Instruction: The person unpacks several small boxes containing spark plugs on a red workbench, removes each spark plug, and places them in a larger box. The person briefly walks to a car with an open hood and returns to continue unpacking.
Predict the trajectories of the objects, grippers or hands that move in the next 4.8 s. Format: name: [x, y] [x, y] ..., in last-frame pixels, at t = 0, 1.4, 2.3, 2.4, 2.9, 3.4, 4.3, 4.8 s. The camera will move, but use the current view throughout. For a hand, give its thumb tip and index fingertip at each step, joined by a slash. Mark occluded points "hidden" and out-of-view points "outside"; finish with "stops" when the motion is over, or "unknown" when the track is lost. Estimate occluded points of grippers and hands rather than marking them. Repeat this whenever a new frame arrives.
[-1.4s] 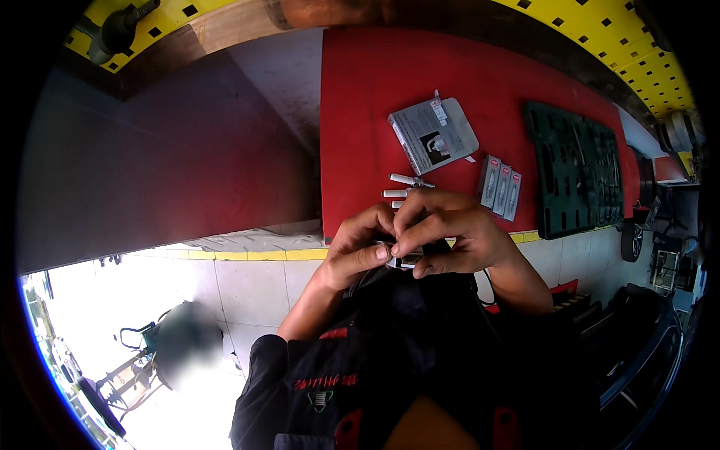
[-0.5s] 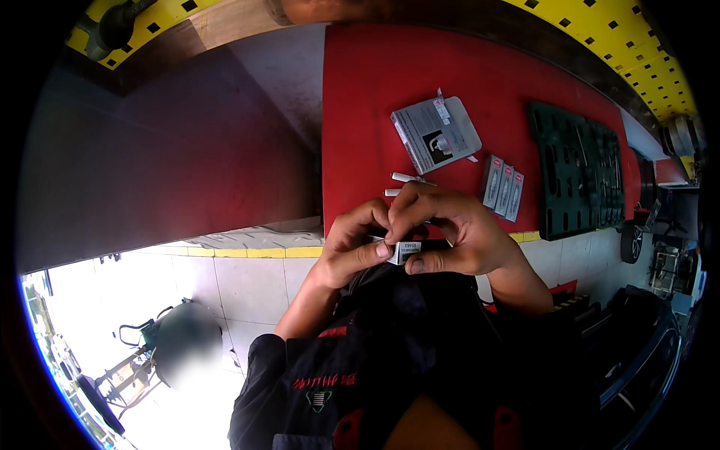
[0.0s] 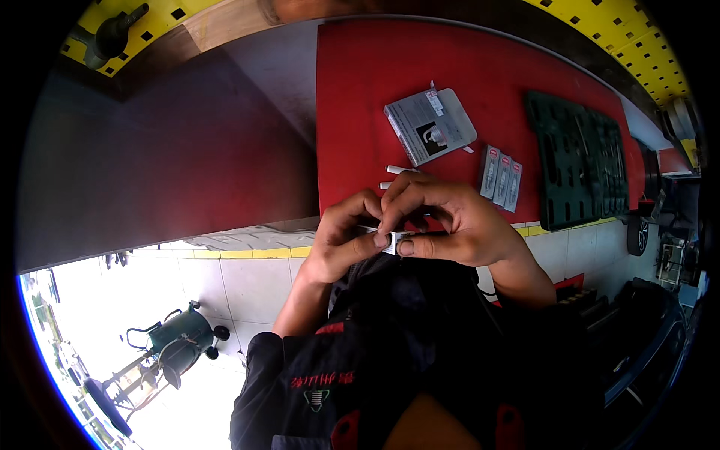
small spark plug box: [395, 242] [523, 195] hidden hidden hidden hidden hidden hidden
bunch of small spark plug boxes: [499, 178] [499, 178] [487, 173] [489, 170] [491, 124] [488, 131] [462, 106] [463, 107]
left hand: [379, 239]/[382, 225] [440, 213]/[448, 200] [404, 162]/[431, 105] [397, 160]/[430, 106] [403, 161]/[439, 108] [406, 162]/[435, 108] [419, 169]/[440, 111] [412, 162]/[439, 101]
right hand: [402, 256]/[386, 233] [528, 182]/[524, 170] [474, 203]/[477, 157] [473, 196]/[479, 153] [474, 137]/[496, 111] [474, 147]/[491, 114] [451, 109]/[474, 88] [450, 108]/[475, 91]

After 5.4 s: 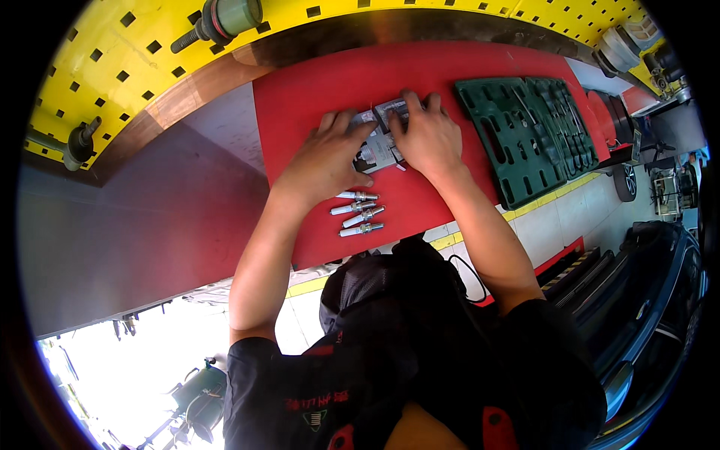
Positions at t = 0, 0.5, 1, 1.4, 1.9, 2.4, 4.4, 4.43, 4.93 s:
large grey spark plug carton: [369, 146] [366, 145] [365, 146] [356, 145] [362, 144] [368, 144] [345, 123] [344, 123] [354, 118]
bunch of small spark plug boxes: [393, 116] [392, 119] [391, 123] [400, 129] [403, 129] hidden [346, 121] [345, 121] [352, 116]
left hand: [361, 183]/[371, 123] [365, 182]/[372, 123] [363, 183]/[371, 122] [328, 133]/[312, 109] [342, 139]/[339, 121] [354, 138]/[350, 122] [319, 148]/[306, 116] [319, 147]/[306, 118] [336, 141]/[326, 122]
right hand: [394, 116]/[407, 97] [393, 120]/[407, 97] [394, 128]/[397, 106] [445, 91]/[424, 84] [446, 91]/[409, 79] [396, 113]/[387, 86] [383, 143]/[386, 106] [383, 142]/[388, 104] [376, 133]/[380, 117]

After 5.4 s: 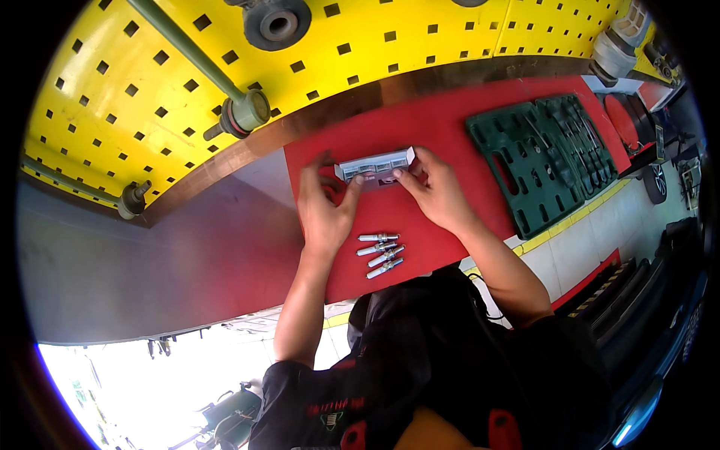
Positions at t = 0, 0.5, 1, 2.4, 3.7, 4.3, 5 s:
left hand: [356, 182]/[335, 158] [357, 184]/[348, 172] [363, 171]/[342, 166] [338, 173]/[331, 167] [339, 171]/[342, 177] [342, 174]/[344, 165] [356, 177]/[350, 166]
right hand: [396, 174]/[399, 160] [394, 177]/[397, 165] [388, 169]/[391, 156] [393, 166]/[405, 164] stops

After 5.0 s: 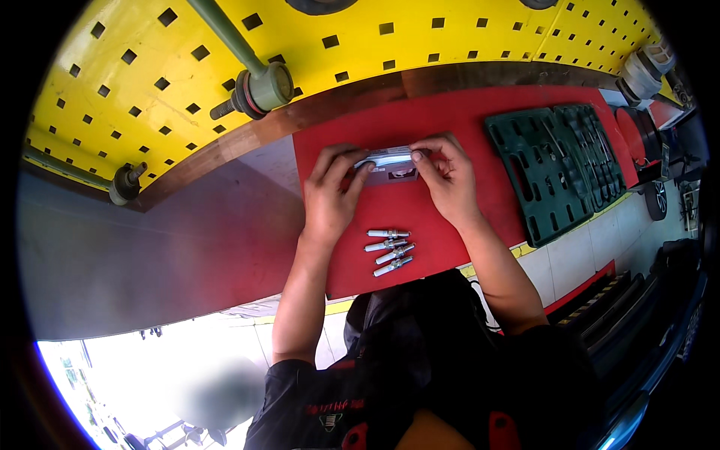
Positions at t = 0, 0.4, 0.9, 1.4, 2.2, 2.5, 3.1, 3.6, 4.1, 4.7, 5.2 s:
large grey spark plug carton: [389, 164] [389, 165] [394, 163] [395, 166] [384, 167] [380, 169] [394, 170] [385, 163] [394, 144] [401, 148] [395, 150]
left hand: [369, 167]/[364, 155] [375, 167]/[369, 156] [371, 171]/[374, 158] [372, 176]/[381, 162] [362, 164]/[362, 161] [367, 168]/[369, 161] [378, 174]/[383, 166] [372, 171]/[361, 144] [413, 174]/[358, 116] [411, 180]/[368, 112] [402, 180]/[367, 114]
right hand: [413, 157]/[411, 149] [413, 158]/[411, 151] [412, 160]/[411, 148] [408, 176]/[407, 158] [390, 174]/[390, 159] [396, 170]/[393, 159] [409, 175]/[402, 163] [399, 163]/[393, 150] [403, 148]/[399, 133] [401, 135]/[400, 122] [398, 135]/[394, 123]

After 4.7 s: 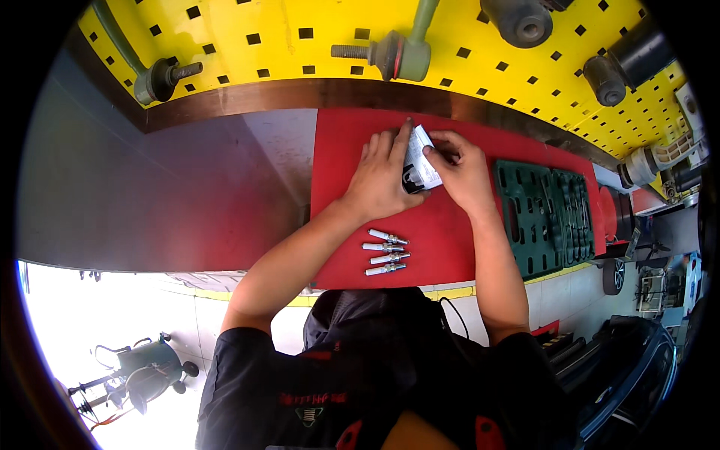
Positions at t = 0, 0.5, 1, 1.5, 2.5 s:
large grey spark plug carton: [420, 161] [413, 161] [410, 159] [404, 156] [393, 146]
left hand: [417, 193]/[402, 118] [409, 191]/[402, 119] [409, 189]/[394, 118] [409, 185]/[407, 131] [402, 174]/[392, 117]
right hand: [425, 149]/[426, 137] [421, 149]/[420, 136] [428, 152]/[419, 133] [429, 157]/[419, 138] [410, 167]/[406, 139]

